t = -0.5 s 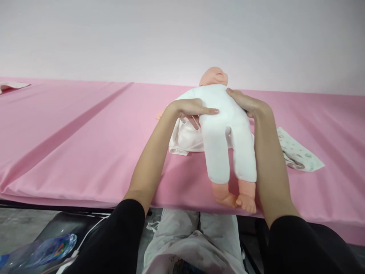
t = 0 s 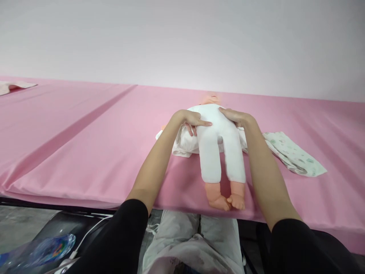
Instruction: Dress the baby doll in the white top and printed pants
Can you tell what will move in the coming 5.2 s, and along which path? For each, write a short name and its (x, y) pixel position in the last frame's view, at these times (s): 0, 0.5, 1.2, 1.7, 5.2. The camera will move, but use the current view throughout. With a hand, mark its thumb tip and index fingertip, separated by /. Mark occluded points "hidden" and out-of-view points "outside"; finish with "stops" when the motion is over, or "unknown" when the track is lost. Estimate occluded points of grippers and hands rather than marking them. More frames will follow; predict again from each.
white baby top: (188, 141) (188, 141) (188, 141) (190, 134) (196, 129)
left hand: (211, 128)/(201, 131) (206, 125)/(199, 118) (195, 82)/(194, 79) (175, 100)/(173, 100) (205, 112)/(204, 114)

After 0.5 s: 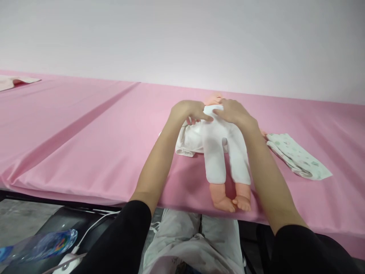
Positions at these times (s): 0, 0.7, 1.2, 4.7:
white baby top: (192, 139) (192, 139) (194, 134) (200, 129)
left hand: (211, 126)/(203, 118) (203, 81)/(202, 78) (180, 99)/(178, 100) (209, 112)/(209, 114)

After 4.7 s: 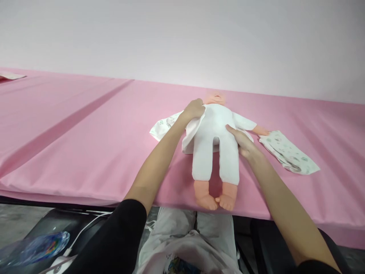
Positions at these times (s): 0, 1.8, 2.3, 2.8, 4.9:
baby doll: (217, 126) (212, 130) (213, 131) (213, 130) (205, 130)
white baby top: (194, 126) (203, 118) (200, 119) (199, 118) (201, 120)
left hand: (203, 109)/(203, 112) (236, 128)/(231, 126) (236, 128)/(231, 125) (236, 127)/(231, 124) (237, 119)/(246, 114)
right hand: (225, 126)/(222, 128) (232, 125)/(231, 124) (226, 124)/(224, 124) (233, 120)/(231, 122) (258, 113)/(261, 109)

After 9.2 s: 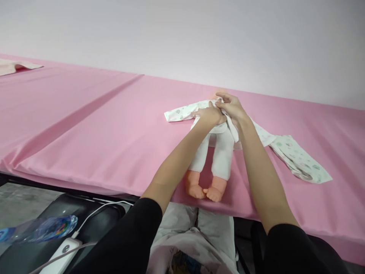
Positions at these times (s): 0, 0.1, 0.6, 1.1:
right hand: (215, 102)/(215, 94) (219, 102)/(219, 95) (218, 110)/(222, 108) (220, 105)/(222, 109)

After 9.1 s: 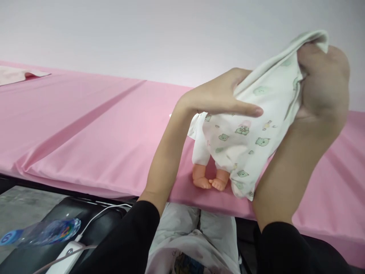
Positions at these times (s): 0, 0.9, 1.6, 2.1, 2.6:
printed baby pants: (254, 122) (247, 113) (237, 110) (240, 107) (245, 105)
left hand: (265, 110)/(260, 102) (247, 66)/(252, 73) (242, 52)/(258, 57) (247, 50)/(251, 65) (236, 55)/(258, 49)
right hand: (292, 55)/(299, 64) (241, 102)/(256, 97) (234, 93)/(233, 85) (242, 95)/(241, 76) (268, 61)/(254, 69)

